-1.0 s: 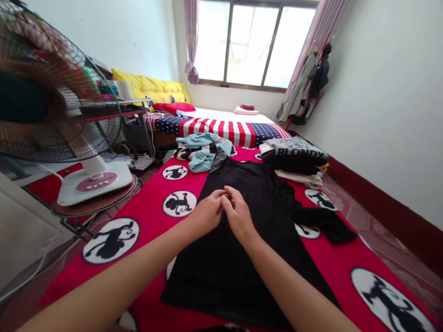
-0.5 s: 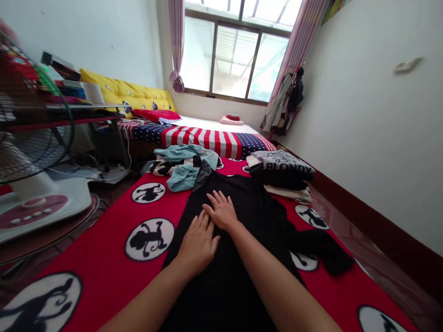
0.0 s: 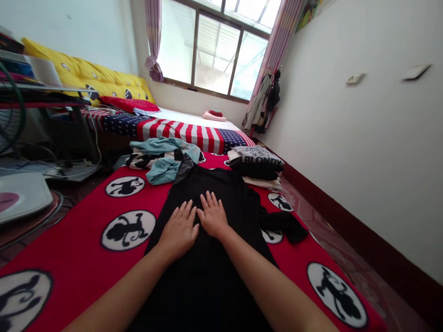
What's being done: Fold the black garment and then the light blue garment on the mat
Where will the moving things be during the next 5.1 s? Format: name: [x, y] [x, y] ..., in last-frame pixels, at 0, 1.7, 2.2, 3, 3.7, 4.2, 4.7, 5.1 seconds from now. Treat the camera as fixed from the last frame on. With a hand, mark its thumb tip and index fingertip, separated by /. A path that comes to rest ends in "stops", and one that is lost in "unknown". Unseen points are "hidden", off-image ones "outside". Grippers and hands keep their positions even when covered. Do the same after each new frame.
black long-sleeved garment: [211, 235] [200, 248] [208, 245] [194, 243] [196, 254] [201, 227] [196, 207] [199, 203]
left hand: [197, 225]/[197, 209] [137, 197]/[137, 191] [188, 212]/[186, 200] [185, 151]/[175, 143] [201, 251]/[202, 232] [209, 199]/[209, 189] [210, 204]/[211, 193] [214, 205]/[217, 193]
right hand: [197, 210]/[201, 196] [256, 241]/[255, 226] [271, 287]/[266, 270] [200, 327]/[200, 284] outside [224, 238]/[222, 241] [212, 172]/[207, 165] [215, 173]/[212, 171]

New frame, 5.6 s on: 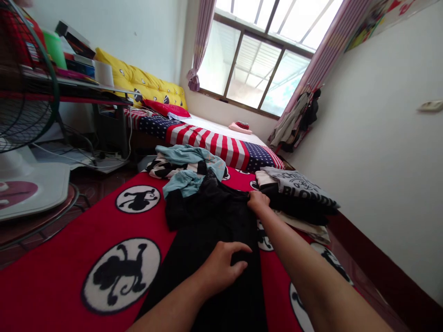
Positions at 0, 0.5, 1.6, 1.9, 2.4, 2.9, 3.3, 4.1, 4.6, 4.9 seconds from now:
black long-sleeved garment: [218, 235] [214, 237] [208, 268] [208, 274] [218, 285] [212, 298] [222, 268] [221, 255] stops
left hand: [246, 265]/[253, 253] [252, 267]/[257, 262] [139, 160]/[141, 158] [152, 113]/[163, 116] outside [197, 243]/[203, 230] [216, 260]/[223, 247] [201, 239]/[208, 231] [205, 242]/[216, 233] [224, 265]/[228, 240]
right hand: [251, 202]/[248, 197] [238, 210]/[236, 200] [242, 220]/[243, 211] [229, 220]/[223, 215] [255, 243]/[242, 247] [239, 323]/[237, 270] [241, 254]/[243, 257] [246, 195]/[243, 198] [237, 195]/[237, 195] [220, 215]/[221, 204]

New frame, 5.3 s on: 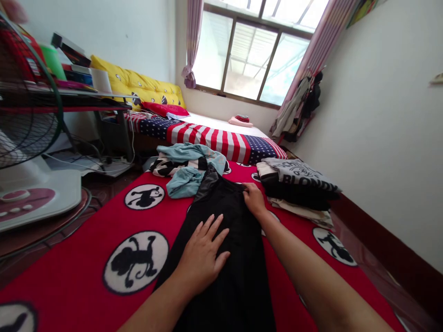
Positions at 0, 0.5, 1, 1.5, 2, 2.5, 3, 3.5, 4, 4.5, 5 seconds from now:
black long-sleeved garment: [228, 240] [230, 238] [228, 240] [222, 278] [216, 312] [216, 316] [219, 294] [221, 259] [223, 250] [222, 251] [221, 271]
left hand: [227, 252]/[232, 231] [227, 253]/[232, 232] [228, 253]/[233, 232] [224, 254]/[230, 238] [205, 274]/[205, 254] outside/[213, 331] [233, 285]/[235, 254] [236, 298]/[235, 261] [222, 226]/[221, 210] [218, 223]/[215, 221] [214, 226]/[212, 213]
right hand: [243, 192]/[240, 185] [248, 189]/[246, 188] [247, 187]/[245, 183] [233, 228]/[229, 212] outside/[246, 297] outside outside [217, 235]/[229, 214] [231, 216]/[232, 198] [229, 214]/[233, 201] [233, 216]/[244, 202]

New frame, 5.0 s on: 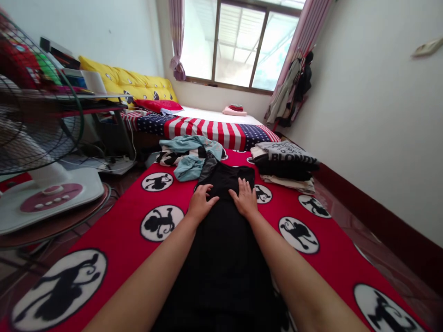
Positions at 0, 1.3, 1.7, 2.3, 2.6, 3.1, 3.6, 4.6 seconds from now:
black long-sleeved garment: [225, 229] [230, 270] [236, 211] [226, 221] [228, 223] [229, 226] [228, 221] [228, 221]
left hand: [217, 197]/[214, 187] outside unknown
right hand: [231, 190]/[240, 178] outside/[249, 315] [266, 211]/[258, 207] [255, 213]/[255, 210] [265, 243]/[265, 224] [238, 194]/[239, 182] [234, 200]/[236, 191] [240, 199]/[241, 193]

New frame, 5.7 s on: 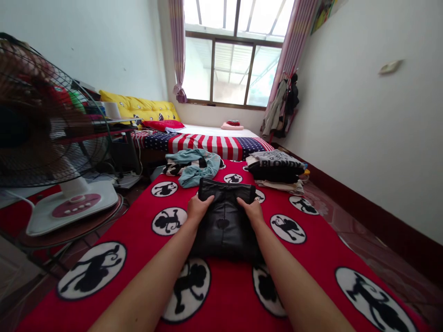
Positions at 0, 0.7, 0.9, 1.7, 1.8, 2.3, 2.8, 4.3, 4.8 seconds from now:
black long-sleeved garment: [225, 219] [236, 181] [231, 212] [229, 211] [229, 209] [229, 212] [227, 212] hidden hidden
left hand: [213, 198]/[208, 197] [205, 194]/[211, 175] [188, 236]/[205, 227] [200, 220]/[205, 208] [199, 220]/[207, 210] [218, 206]/[222, 202] [209, 210]/[199, 198] [216, 205]/[216, 200] [221, 218]/[223, 208]
right hand: [239, 199]/[245, 196] [264, 199]/[263, 187] [276, 244]/[265, 231] [236, 222]/[229, 221] [238, 217]/[231, 219] [242, 202]/[241, 195] [243, 219]/[243, 208] unknown

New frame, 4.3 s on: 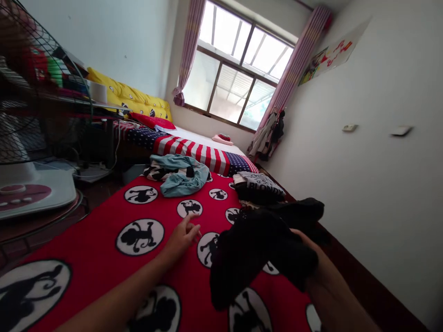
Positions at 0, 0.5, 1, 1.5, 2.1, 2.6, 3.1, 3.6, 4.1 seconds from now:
light blue garment: [183, 174] [183, 174] [183, 174] [183, 174] [188, 173] [205, 195] [205, 209] stops
left hand: [200, 224]/[200, 217] [202, 238]/[206, 227] [203, 239]/[207, 230] [200, 233]/[205, 229] [176, 193]/[176, 177] [200, 251]/[207, 243] [199, 281]/[206, 267] stops

